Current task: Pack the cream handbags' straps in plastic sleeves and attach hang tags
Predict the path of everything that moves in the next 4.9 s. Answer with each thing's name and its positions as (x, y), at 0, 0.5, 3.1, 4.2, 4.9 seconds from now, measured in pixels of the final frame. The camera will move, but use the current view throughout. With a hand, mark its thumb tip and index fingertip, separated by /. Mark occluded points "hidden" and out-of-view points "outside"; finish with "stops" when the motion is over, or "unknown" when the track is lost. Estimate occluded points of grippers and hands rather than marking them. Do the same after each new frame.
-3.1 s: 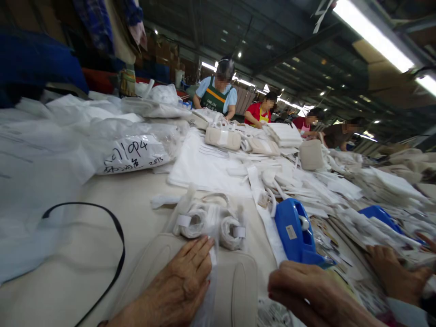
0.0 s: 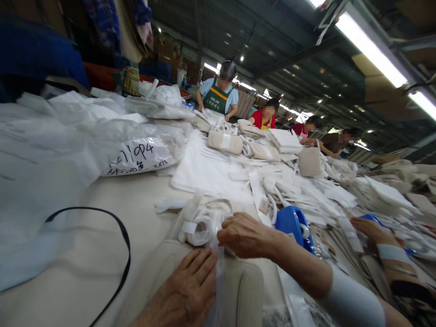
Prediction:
left hand: (210, 286)/(220, 269) (215, 284)/(218, 268) (220, 206)/(217, 212) (215, 236)/(218, 226) (223, 231)/(226, 223)
right hand: (222, 243)/(226, 247) (212, 231)/(216, 222) (345, 305)/(338, 295) (274, 218)/(266, 213) (286, 206)/(285, 207)

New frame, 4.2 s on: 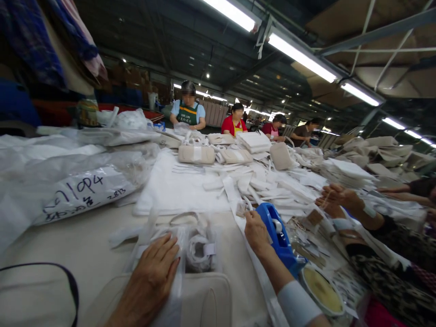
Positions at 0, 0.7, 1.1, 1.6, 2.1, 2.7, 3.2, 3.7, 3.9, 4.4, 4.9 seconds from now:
cream handbag with plastic-wrapped straps: (174, 286) (174, 286) (174, 286) (174, 286) (174, 286) (174, 286) (174, 286) (174, 286) (174, 286) (180, 272) (181, 260)
brown hang tag with string: (241, 210) (233, 216) (231, 223) (228, 238) (234, 237) (248, 247) (235, 252) (244, 248) (240, 243) (234, 233) (225, 224)
left hand: (177, 259)/(182, 247) (181, 252)/(185, 241) (251, 251)/(246, 234) (244, 214)/(240, 224) (240, 195)/(242, 205) (237, 200)/(237, 205) (252, 209)/(253, 215) (242, 214)/(237, 202) (236, 239)/(239, 231) (193, 218)/(196, 224) (190, 220)/(196, 222)
right hand: (249, 220)/(242, 218) (245, 208)/(247, 208) (242, 226)/(238, 225) (242, 240)/(229, 220) (229, 263)/(220, 232) (230, 258)/(227, 244) (229, 281)/(224, 235) (235, 250)/(226, 245) (236, 262)/(230, 231) (223, 203)/(221, 213) (194, 221)/(196, 227)

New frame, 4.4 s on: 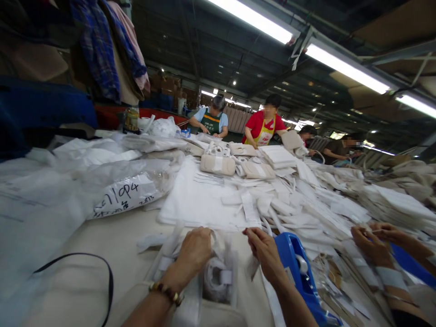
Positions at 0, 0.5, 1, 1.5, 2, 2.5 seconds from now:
cream handbag with plastic-wrapped straps: (194, 295) (196, 282) (200, 285) (197, 289) stops
brown hang tag with string: (253, 267) (243, 253) (234, 241) (227, 231) (218, 227) (221, 227)
left hand: (210, 238)/(213, 245) (207, 238)/(212, 241) (209, 237)/(213, 242) (213, 229)/(216, 230) (217, 236)/(222, 223) (216, 233)/(219, 219)
right hand: (244, 230)/(240, 239) (211, 241)/(212, 247) (223, 246)/(221, 246) (233, 234)/(226, 230) (219, 228)/(213, 216) (220, 231)/(213, 216)

